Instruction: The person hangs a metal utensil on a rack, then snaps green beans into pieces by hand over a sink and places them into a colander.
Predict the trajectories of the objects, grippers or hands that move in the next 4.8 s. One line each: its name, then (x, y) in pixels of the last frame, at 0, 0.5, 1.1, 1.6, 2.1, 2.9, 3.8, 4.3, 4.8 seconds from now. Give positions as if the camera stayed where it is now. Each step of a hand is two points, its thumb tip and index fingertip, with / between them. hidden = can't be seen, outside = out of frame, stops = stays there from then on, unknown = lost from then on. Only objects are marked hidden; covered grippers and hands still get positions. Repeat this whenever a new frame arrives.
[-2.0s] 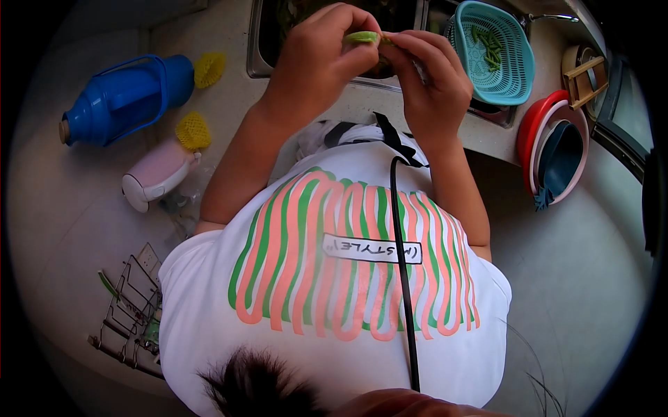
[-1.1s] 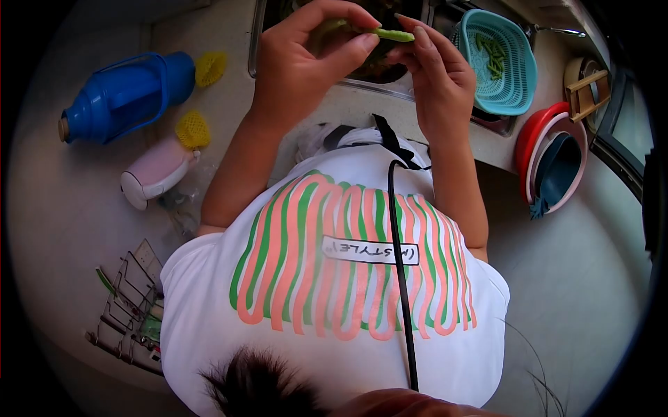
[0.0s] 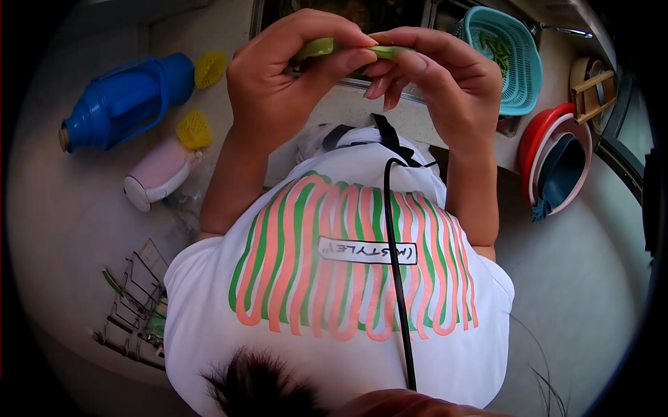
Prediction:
green bean: (374, 50) (376, 47) (378, 34) (364, 28) (368, 7) (409, 66) (350, 17) (351, 39) (336, 21)
left hand: (355, 55)/(350, 35) (366, 53)/(362, 35) (358, 43)/(348, 15) (363, 32)/(371, 19) (363, 15)/(386, 5) (399, 83)/(403, 59) (336, 9)/outside (366, 52)/(364, 39) (344, 34)/(355, 24)
right hand: (403, 56)/(384, 34) (400, 54)/(384, 31) (421, 51)/(395, 24) (416, 43)/(398, 25) (492, 70)/(500, 59) (436, 87)/(433, 63) (381, 50)/(382, 40) (389, 55)/(388, 41) (475, 60)/(485, 40)

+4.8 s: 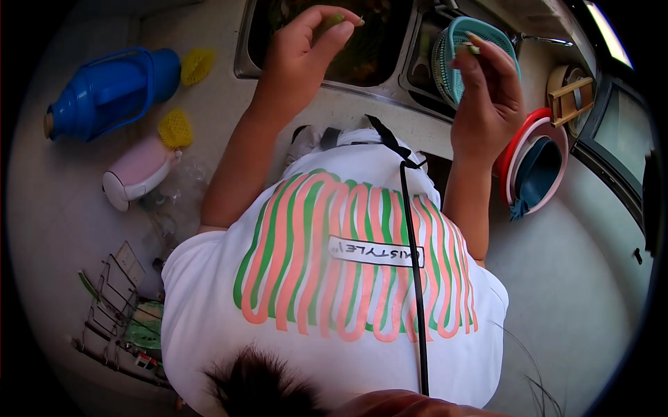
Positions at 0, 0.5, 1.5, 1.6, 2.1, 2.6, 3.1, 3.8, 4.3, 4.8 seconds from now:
green bean: (336, 20) (384, 62) (389, 47) (387, 49) (387, 56) (379, 57) (313, 26) (365, 70) (388, 62) (385, 59)
left hand: (343, 32)/(353, 25) (378, 59)/(383, 7) (365, 44)/(371, 26) (364, 45)/(368, 27) (367, 51)/(371, 35) (373, 59)/(369, 54) (334, 30)/(338, 17) (369, 76)/(377, 6) (361, 63)/(372, 48) (362, 63)/(367, 50)
right hand: (463, 62)/(474, 44) (401, 78)/(401, 50) (395, 69)/(394, 57) (393, 72)/(392, 60) (393, 76)/(395, 59) (391, 70)/(392, 59) (480, 78)/(490, 62) (393, 78)/(398, 64) (411, 78)/(410, 56) (403, 75)/(403, 53)

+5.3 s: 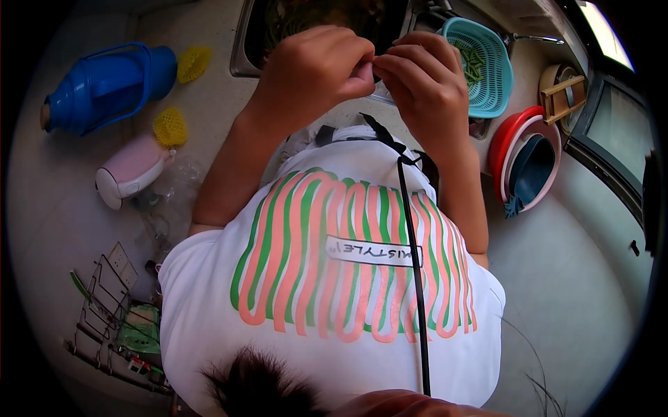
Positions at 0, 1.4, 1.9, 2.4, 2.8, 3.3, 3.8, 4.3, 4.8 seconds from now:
long green bean: hidden hidden hidden (367, 40) (390, 48) (400, 69) (389, 73) (391, 72) (385, 74)
left hand: (360, 63)/(368, 54) (294, 46)/(296, 41) (310, 73)/(316, 70) (320, 44)/(323, 40) (371, 54)/(381, 38) (373, 67)/(387, 53) (373, 75)/(388, 64) (370, 73)/(383, 61) (371, 74)/(383, 62)
right hand: (385, 69)/(383, 60) (477, 71)/(480, 61) (421, 68)/(425, 57) (403, 37)/(390, 21) (410, 54)/(390, 39) (431, 91)/(436, 65) (411, 85)/(421, 65) (423, 93)/(435, 71) (419, 97)/(420, 78)

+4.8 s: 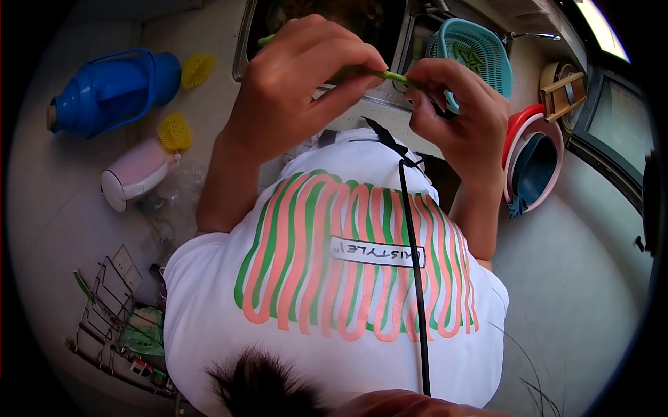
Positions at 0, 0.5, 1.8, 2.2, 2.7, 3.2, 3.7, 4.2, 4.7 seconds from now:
long green bean: (380, 73) (354, 46) (362, 51) (372, 41) (345, 54) (355, 48) (345, 47) (324, 29) (361, 51)
left hand: (366, 74)/(376, 61) (343, 53)/(340, 36) (348, 55)/(353, 46) (362, 42)/(365, 39) (315, 15)/(329, 5) (360, 54)/(359, 48) (362, 53)/(359, 50) (336, 42)/(343, 33) (345, 58)/(365, 14)
right hand: (414, 95)/(414, 75) (424, 50)/(425, 22) (378, 60)/(375, 52) (377, 56)/(381, 50) (366, 71)/(373, 62) (386, 57)/(387, 45) (383, 67)/(386, 54) (506, 77)/(518, 72) (372, 69)/(373, 46)

